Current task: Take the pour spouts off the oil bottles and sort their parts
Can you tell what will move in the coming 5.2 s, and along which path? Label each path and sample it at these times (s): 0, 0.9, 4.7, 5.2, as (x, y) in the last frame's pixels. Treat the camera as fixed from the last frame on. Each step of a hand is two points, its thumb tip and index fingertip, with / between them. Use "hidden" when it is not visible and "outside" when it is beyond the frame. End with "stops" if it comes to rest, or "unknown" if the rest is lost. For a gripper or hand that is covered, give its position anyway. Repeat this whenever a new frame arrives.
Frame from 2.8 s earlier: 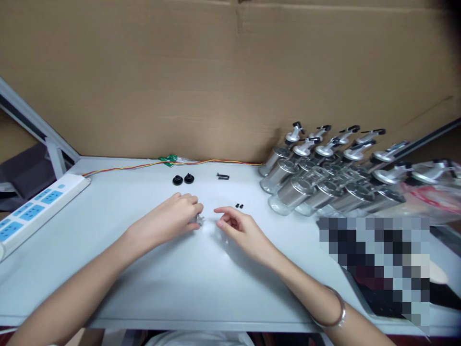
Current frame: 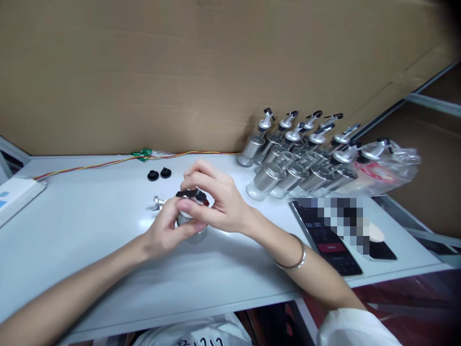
glass oil bottle with steel sleeve: (192, 225) (192, 242) (250, 163) (250, 163)
silver pour spout: (190, 202) (188, 225) hidden hidden
black spout lever: (192, 194) (193, 215) hidden hidden
left hand: (206, 220)/(202, 218) (200, 239)/(211, 221) unknown
right hand: (176, 206)/(187, 203) (193, 227)/(174, 221) unknown

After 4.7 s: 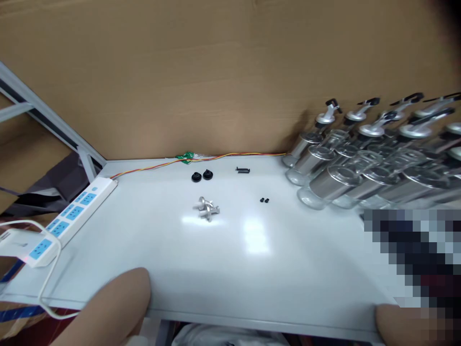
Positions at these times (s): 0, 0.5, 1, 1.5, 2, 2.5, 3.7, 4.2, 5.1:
silver pour spout: hidden hidden (281, 180) (236, 218) (237, 228) (237, 219) (241, 220) (242, 219) (245, 221)
black spout lever: hidden hidden (301, 163) (248, 209) (246, 219) (268, 189) (249, 175) stops
small black spout tip: hidden hidden hidden hidden hidden (250, 210) (248, 209) (255, 202) (265, 193)
black rubber stopper: hidden hidden (272, 190) (248, 215) (233, 232) (233, 226) (239, 228) (245, 226) (247, 228)

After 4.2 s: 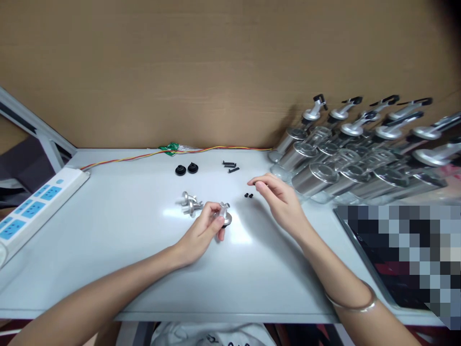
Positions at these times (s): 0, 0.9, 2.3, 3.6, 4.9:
silver pour spout: (224, 215) (227, 218) (225, 220) (218, 223) (198, 216)
small black spout tip: (238, 199) (249, 188) stops
black rubber stopper: (226, 223) (229, 225) (216, 222) (183, 179) (189, 177)
left hand: (224, 215)/(222, 218) (229, 218)/(225, 219) (212, 212)/(208, 227) (180, 181)/(183, 172) (209, 226)/(209, 208)
right hand: (254, 185)/(252, 198) (255, 190)/(248, 189) (229, 224)/(224, 222) (227, 222)/(218, 222) unknown

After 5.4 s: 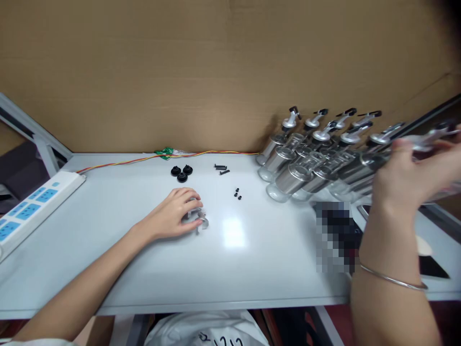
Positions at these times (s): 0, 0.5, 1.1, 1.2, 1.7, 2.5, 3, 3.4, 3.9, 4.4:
silver pour spout: (201, 224) (198, 219) (197, 217) (197, 217) stops
glass oil bottle with steel sleeve: hidden (290, 206) (236, 223) (233, 223) (233, 224) (231, 226) (232, 226) (239, 223) stops
silver pour spout: hidden (343, 162) (245, 204) (242, 201) (244, 201) (238, 203) (239, 202) (253, 187) (242, 183) (216, 189)
black spout lever: hidden (376, 142) (254, 199) (252, 196) (253, 191) (245, 194) (243, 191) (269, 169) (254, 167) (222, 176)
left hand: (199, 220)/(202, 210) (187, 213)/(199, 213) (236, 219)/(240, 195) (239, 210)/(243, 190) (244, 212)/(255, 195) (233, 213)/(245, 196) (232, 213)/(246, 197) (238, 218)/(254, 197) (234, 194)/(244, 192) (213, 192)/(216, 199)

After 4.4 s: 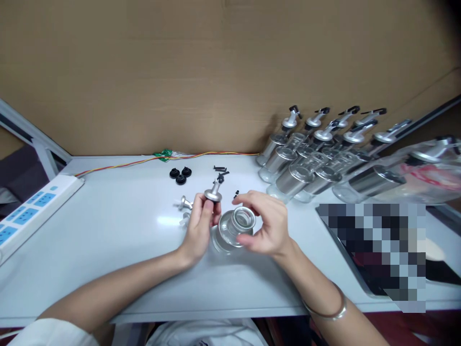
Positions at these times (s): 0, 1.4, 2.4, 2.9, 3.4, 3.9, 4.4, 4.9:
glass oil bottle with steel sleeve: (234, 230) (332, 181) (347, 183) stops
silver pour spout: (214, 192) (230, 210) (222, 223) (215, 215) (213, 215) (211, 229) (213, 233) (215, 235)
black spout lever: (220, 179) (238, 200) (236, 216) (228, 208) (226, 215) (221, 218) (224, 220) (225, 222)
left hand: (210, 196)/(214, 202) (229, 213)/(229, 221) (218, 227)/(217, 226) (210, 222)/(208, 219) (217, 225)/(211, 205) (227, 241)/(212, 228) (228, 249)/(215, 230) (229, 252)/(216, 236)
right hand: (235, 233)/(234, 211) (300, 159)/(311, 159) (245, 203)/(242, 206) (219, 215)/(219, 211) (219, 218)/(219, 221) (214, 231)/(221, 213) (215, 229)/(233, 228) (216, 227)/(230, 227)

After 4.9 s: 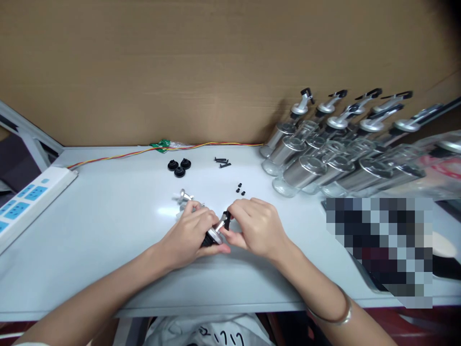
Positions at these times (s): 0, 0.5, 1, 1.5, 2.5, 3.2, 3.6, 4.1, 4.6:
silver pour spout: (216, 233) (217, 235) (217, 236) (216, 238) (212, 242) (214, 227) (213, 227) (215, 216) (218, 221)
black spout lever: (227, 219) (229, 222) (229, 224) (227, 226) (223, 230) (236, 171) (226, 167) stops
small black spout tip: hidden hidden hidden hidden hidden (226, 215) (223, 213) (227, 205) (229, 211)
left hand: (232, 252)/(218, 233) (236, 253)/(223, 231) (232, 252)/(220, 239) (229, 258)/(219, 240) (234, 248)/(208, 249) (220, 231)/(212, 222) (224, 231)/(217, 221) (215, 220)/(219, 219) (226, 229)/(221, 218)
right hand: (218, 225)/(232, 223) (219, 227)/(235, 227) (222, 222)/(234, 231) (222, 224)/(231, 236) (214, 234)/(223, 228) (244, 172)/(238, 172) (233, 163)/(230, 163) (226, 213)/(217, 210) (229, 208)/(234, 221)

